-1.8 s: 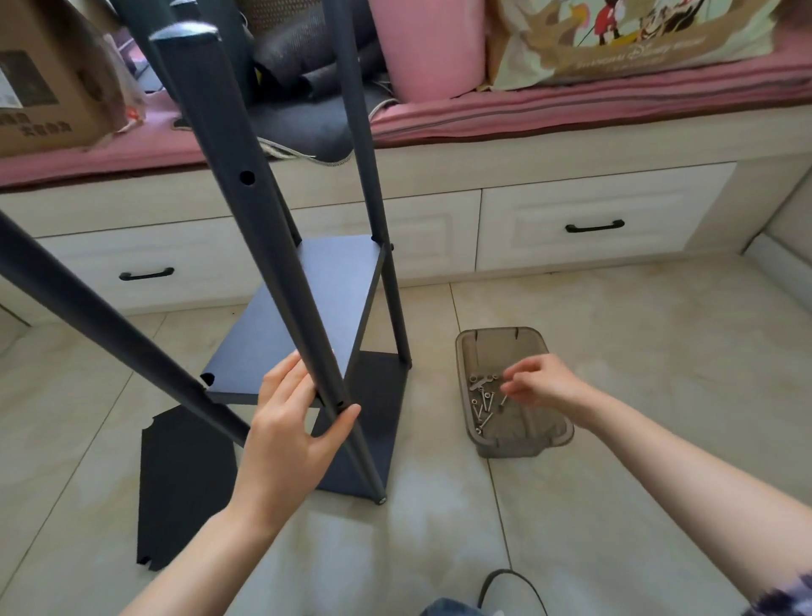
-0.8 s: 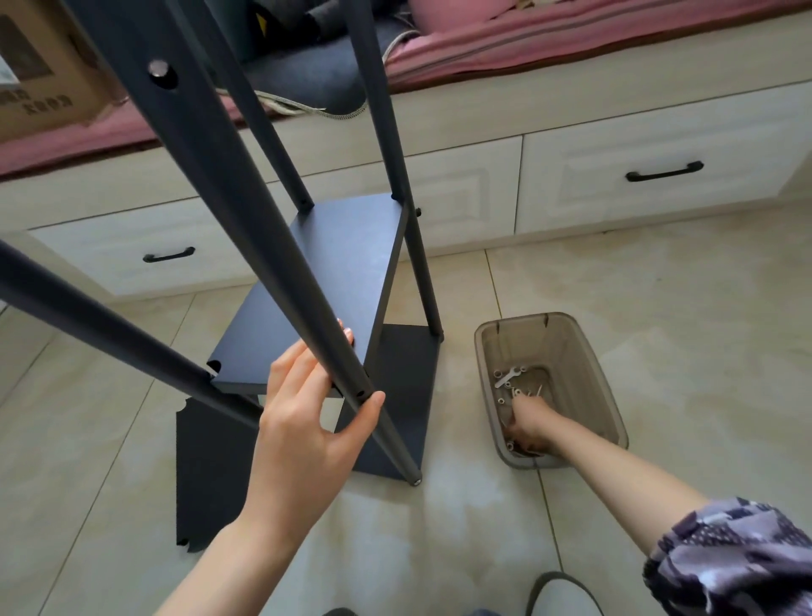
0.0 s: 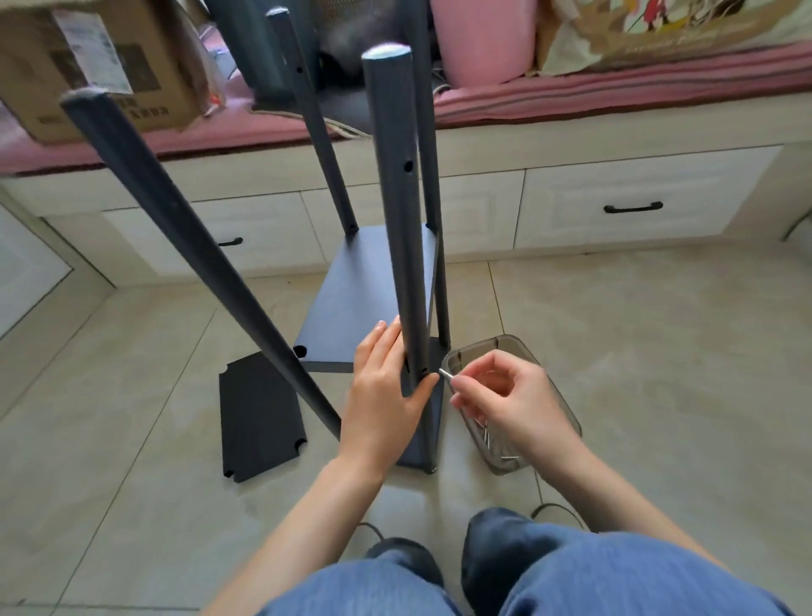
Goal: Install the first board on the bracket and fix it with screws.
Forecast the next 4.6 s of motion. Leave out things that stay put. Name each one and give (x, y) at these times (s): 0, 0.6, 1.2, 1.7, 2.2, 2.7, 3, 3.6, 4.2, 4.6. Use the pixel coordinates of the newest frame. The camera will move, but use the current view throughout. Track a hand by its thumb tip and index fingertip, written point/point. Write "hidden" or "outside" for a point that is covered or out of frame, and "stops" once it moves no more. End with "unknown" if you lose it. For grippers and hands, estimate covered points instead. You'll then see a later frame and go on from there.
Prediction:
black metal shelf rack: (368, 296) (363, 299) (358, 300) (355, 301) (356, 297) (349, 303) stops
silver screw: (448, 375) (432, 381) (422, 375) (419, 375) hidden hidden hidden hidden hidden hidden
left hand: (433, 377)/(409, 329) (426, 379)/(404, 325) (427, 376)/(397, 320) (421, 385)/(383, 312) (417, 384)/(399, 325) (382, 388)/(364, 310) (357, 373)/(350, 375) (372, 345)/(386, 333) stops
right hand: (453, 380)/(459, 383) (435, 405)/(449, 403) (421, 390)/(433, 388) (414, 387)/(427, 380) (412, 384)/(427, 382) (408, 387)/(393, 334) (413, 385)/(394, 335) (404, 380)/(395, 339) (407, 375)/(421, 384) (410, 365)/(428, 396)

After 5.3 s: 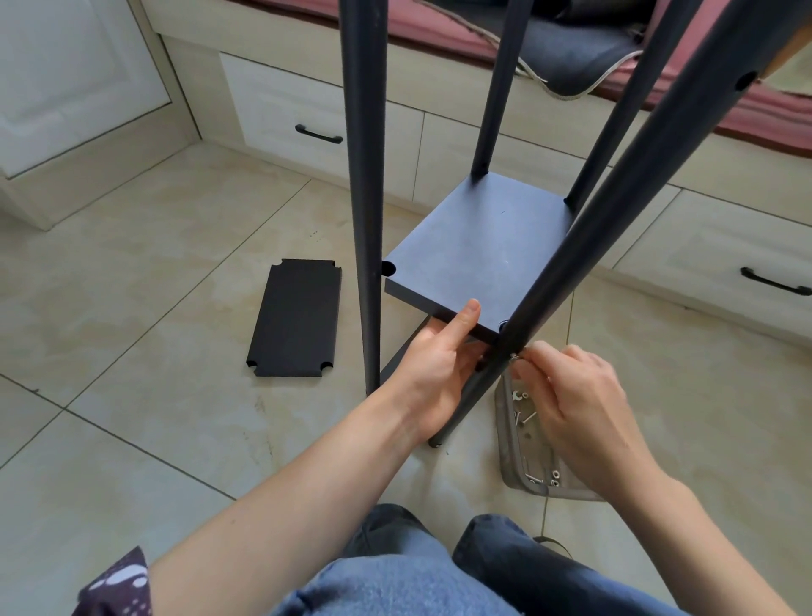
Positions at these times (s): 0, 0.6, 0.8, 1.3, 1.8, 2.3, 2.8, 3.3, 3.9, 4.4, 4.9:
black metal shelf rack: (478, 254) (477, 250) (475, 250) (474, 241) (472, 239) (487, 241) (499, 249) (510, 254) (507, 253) (490, 245) (447, 224)
left hand: (476, 304)/(488, 298) (479, 308)/(495, 300) (477, 322)/(479, 323) (522, 365)/(514, 279) (527, 351)/(526, 275) (527, 348)/(523, 282) (526, 351)/(515, 290) (531, 348)/(516, 295) (535, 349)/(519, 293) (528, 352)/(515, 290) (481, 309)/(472, 254)
right hand: (521, 360)/(526, 382) (511, 359)/(508, 290) (509, 358)/(505, 296) (510, 361)/(506, 297) (521, 291)/(500, 301) (544, 317)/(524, 324) (533, 416)/(527, 413) (509, 422)/(501, 413) (527, 400)/(532, 397) (504, 345)/(487, 356) (468, 312)/(448, 327)

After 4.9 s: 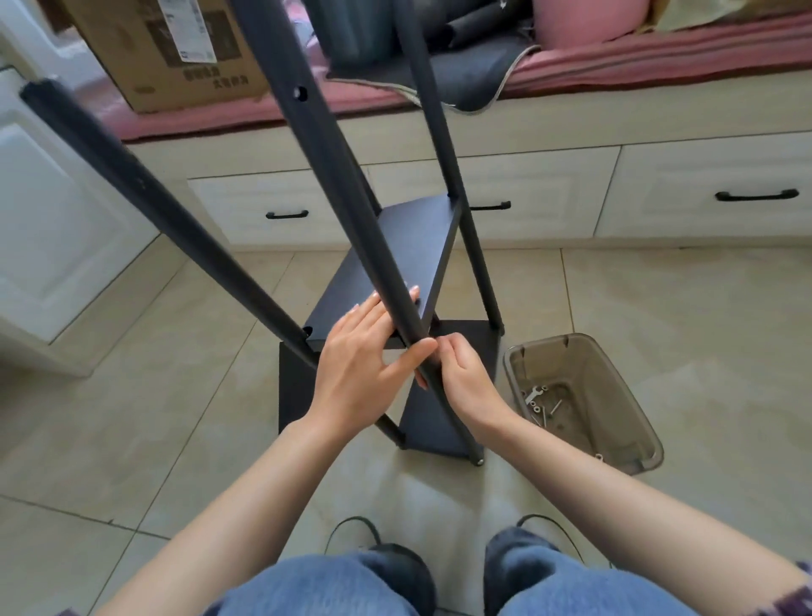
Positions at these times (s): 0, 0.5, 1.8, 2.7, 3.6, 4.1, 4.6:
black metal shelf rack: (387, 269) (282, 290) (238, 382) (250, 389) stops
left hand: (433, 335)/(416, 288) (308, 340)/(291, 301) (223, 438)/(243, 432) (240, 457)/(256, 453) stops
right hand: (438, 336)/(426, 355) (348, 340)/(344, 356) (264, 411)/(274, 426) (272, 435)/(269, 435) (260, 443)/(258, 442) (251, 441)/(251, 447) (251, 449)/(245, 453)

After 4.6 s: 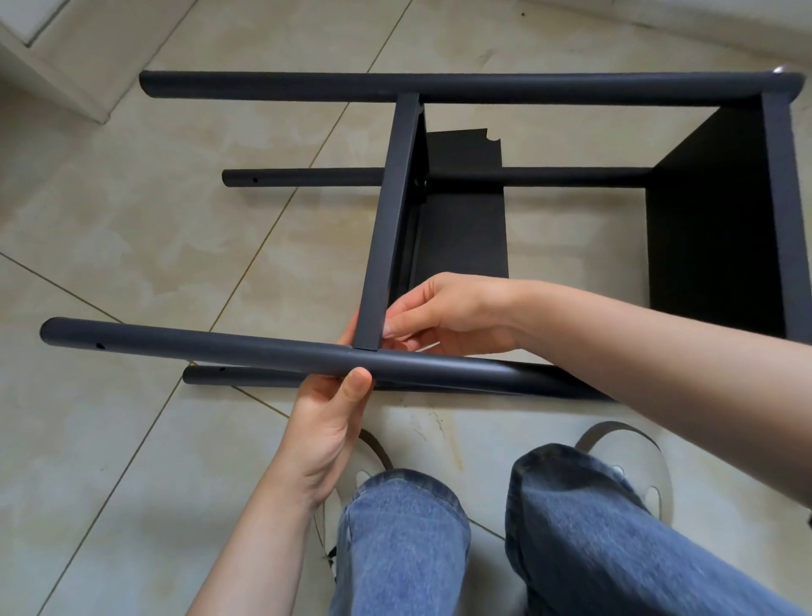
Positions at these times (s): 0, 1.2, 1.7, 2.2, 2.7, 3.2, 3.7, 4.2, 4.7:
left hand: (379, 365)/(379, 334) (384, 362)/(377, 314) (387, 368)/(375, 318) (391, 370)/(374, 320) stops
right hand: (380, 336)/(376, 345) (365, 341)/(395, 358) (369, 341)/(397, 356) (377, 339)/(389, 353) (381, 340)/(396, 353) (379, 342)/(387, 356) (375, 339)/(390, 358) (380, 343)/(399, 356) (377, 342)/(400, 356)

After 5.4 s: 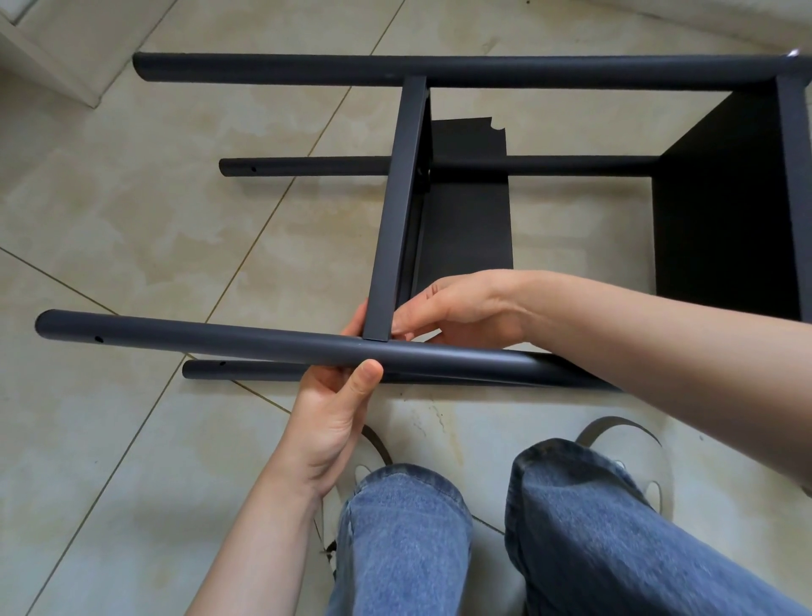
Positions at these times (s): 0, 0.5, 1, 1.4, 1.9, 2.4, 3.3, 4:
black metal shelf rack: (401, 222) (402, 221) (401, 220) (402, 220) (402, 221) (402, 220) (404, 219) (411, 195)
left hand: (398, 362)/(386, 308) (397, 363)/(383, 310) (398, 361)/(385, 308) (400, 360)/(381, 310) (400, 363)/(380, 313) (398, 362)/(381, 309) (395, 356)/(387, 302) (385, 312)/(391, 286)
right hand: (386, 334)/(388, 349) (384, 332)/(386, 351) (385, 333)/(393, 341) (389, 331)/(388, 348) (387, 332)/(378, 339) (387, 329)/(388, 338) (404, 299)/(393, 303) (374, 252)/(391, 254)

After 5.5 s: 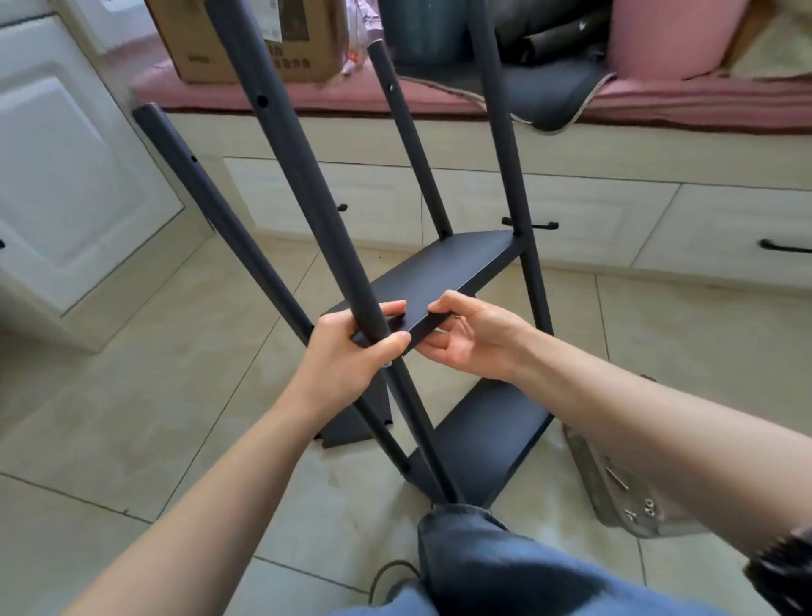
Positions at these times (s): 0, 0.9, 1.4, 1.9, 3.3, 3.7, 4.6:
black metal shelf rack: (425, 282) (441, 312) (507, 333) (535, 321) (542, 299) (544, 299) (521, 292)
left hand: (404, 334)/(399, 302) (406, 409)/(414, 356) (456, 430)/(475, 380) (443, 381)/(462, 329) (573, 342)/(571, 347) (573, 345)/(569, 342) (536, 330)/(535, 325)
right hand: (423, 315)/(416, 308) (429, 376)/(428, 366) (484, 403)/(463, 382) (519, 355)/(489, 359) (703, 296)/(700, 260) (691, 324)/(692, 291) (611, 337)/(625, 279)

